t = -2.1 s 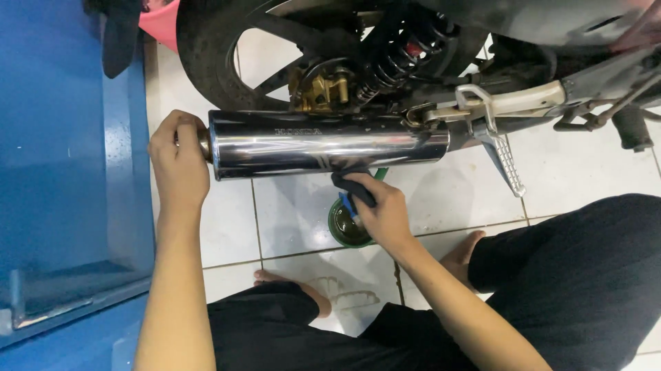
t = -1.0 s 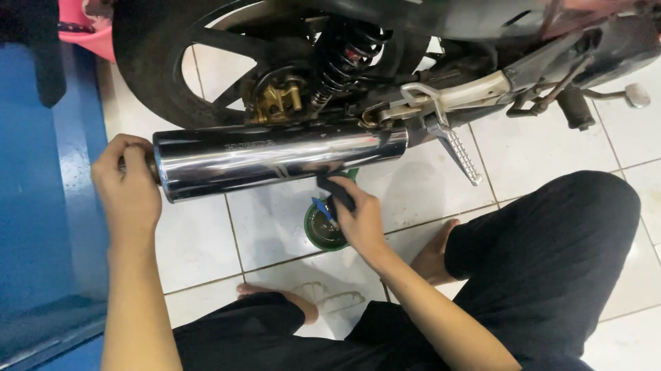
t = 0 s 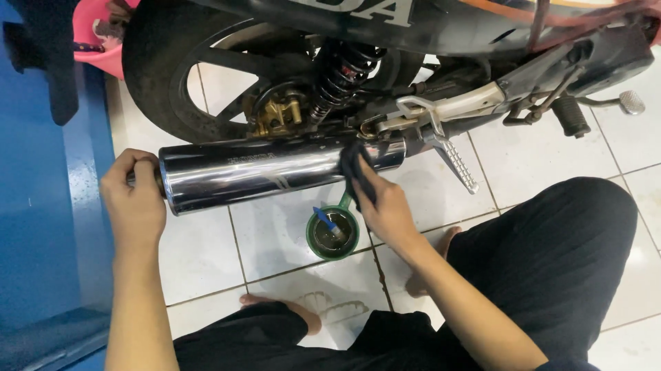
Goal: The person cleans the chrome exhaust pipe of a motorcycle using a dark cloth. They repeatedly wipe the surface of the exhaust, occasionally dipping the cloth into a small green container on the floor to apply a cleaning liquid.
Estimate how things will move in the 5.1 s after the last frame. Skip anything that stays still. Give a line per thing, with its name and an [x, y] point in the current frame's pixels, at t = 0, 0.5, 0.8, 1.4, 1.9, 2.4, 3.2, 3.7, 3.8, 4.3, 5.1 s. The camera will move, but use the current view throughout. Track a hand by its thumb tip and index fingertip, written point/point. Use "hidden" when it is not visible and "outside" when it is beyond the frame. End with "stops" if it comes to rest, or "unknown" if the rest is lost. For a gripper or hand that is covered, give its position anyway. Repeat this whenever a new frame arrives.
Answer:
dark cloth: [357, 172] [366, 161] [364, 152] [364, 153] [359, 142] [385, 142] [395, 147] [391, 147] [387, 151] [404, 145] [369, 150]
right hand: [355, 185]/[355, 151] [362, 146]/[361, 133] [357, 146]/[365, 128] [358, 149]/[369, 127] [353, 144]/[364, 118] [380, 144]/[391, 114] [386, 154]/[414, 118] [389, 152]/[403, 118] [384, 155]/[408, 119] [395, 152]/[416, 117] [378, 174]/[367, 127]

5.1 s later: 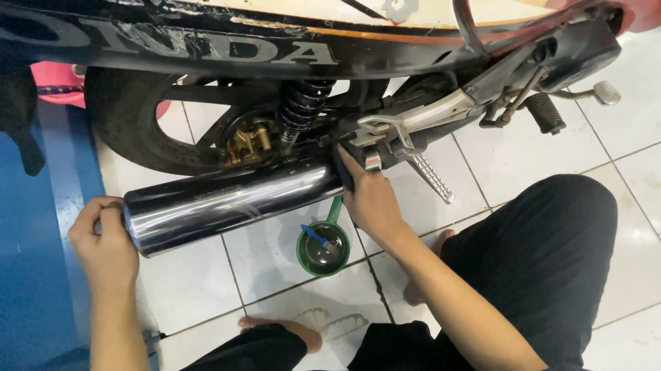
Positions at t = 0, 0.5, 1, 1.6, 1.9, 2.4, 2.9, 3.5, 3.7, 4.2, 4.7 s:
dark cloth: [344, 168] [347, 159] [337, 164] [366, 166] [372, 170] [370, 173] [398, 166] [403, 149] [416, 138] [410, 149] [402, 140]
right hand: [355, 191]/[340, 145] [343, 180]/[342, 135] [348, 181]/[332, 141] [374, 184]/[364, 140] [371, 184]/[378, 138] [370, 185]/[379, 141] [400, 184]/[406, 136] [414, 160]/[399, 134] [423, 151]/[413, 119] [417, 157]/[403, 121] [407, 150]/[392, 117]

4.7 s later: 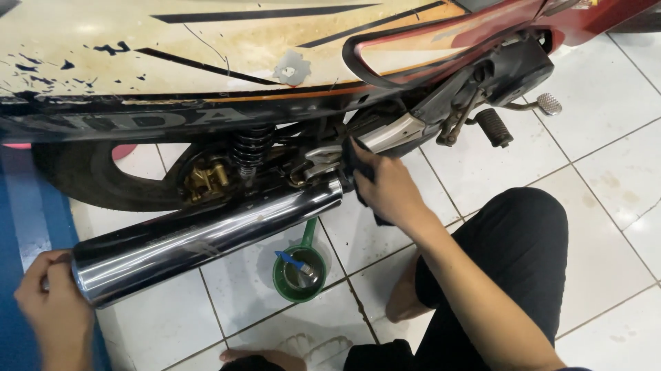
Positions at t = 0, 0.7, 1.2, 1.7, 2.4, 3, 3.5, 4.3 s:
dark cloth: [355, 165] [327, 170] [318, 191] [327, 189] [329, 195] [324, 213] [317, 209] [321, 201]
right hand: [359, 175]/[344, 144] [328, 188]/[329, 131] [321, 199]/[326, 152] [330, 197]/[331, 153] [329, 201]/[334, 160] [322, 218]/[323, 183] [308, 199]/[299, 210] [309, 189]/[310, 188]

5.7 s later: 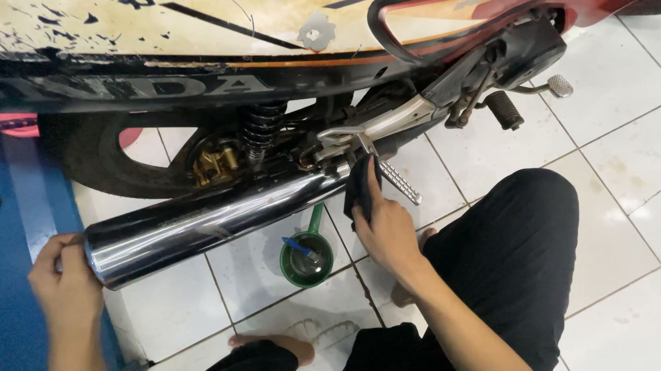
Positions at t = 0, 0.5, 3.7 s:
dark cloth: [358, 185] [360, 182] [358, 167]
left hand: [76, 245]/[95, 243] [76, 246]/[94, 243] [87, 272]/[59, 243]
right hand: [357, 208]/[370, 158] [356, 202]/[377, 150] [349, 181]/[370, 129]

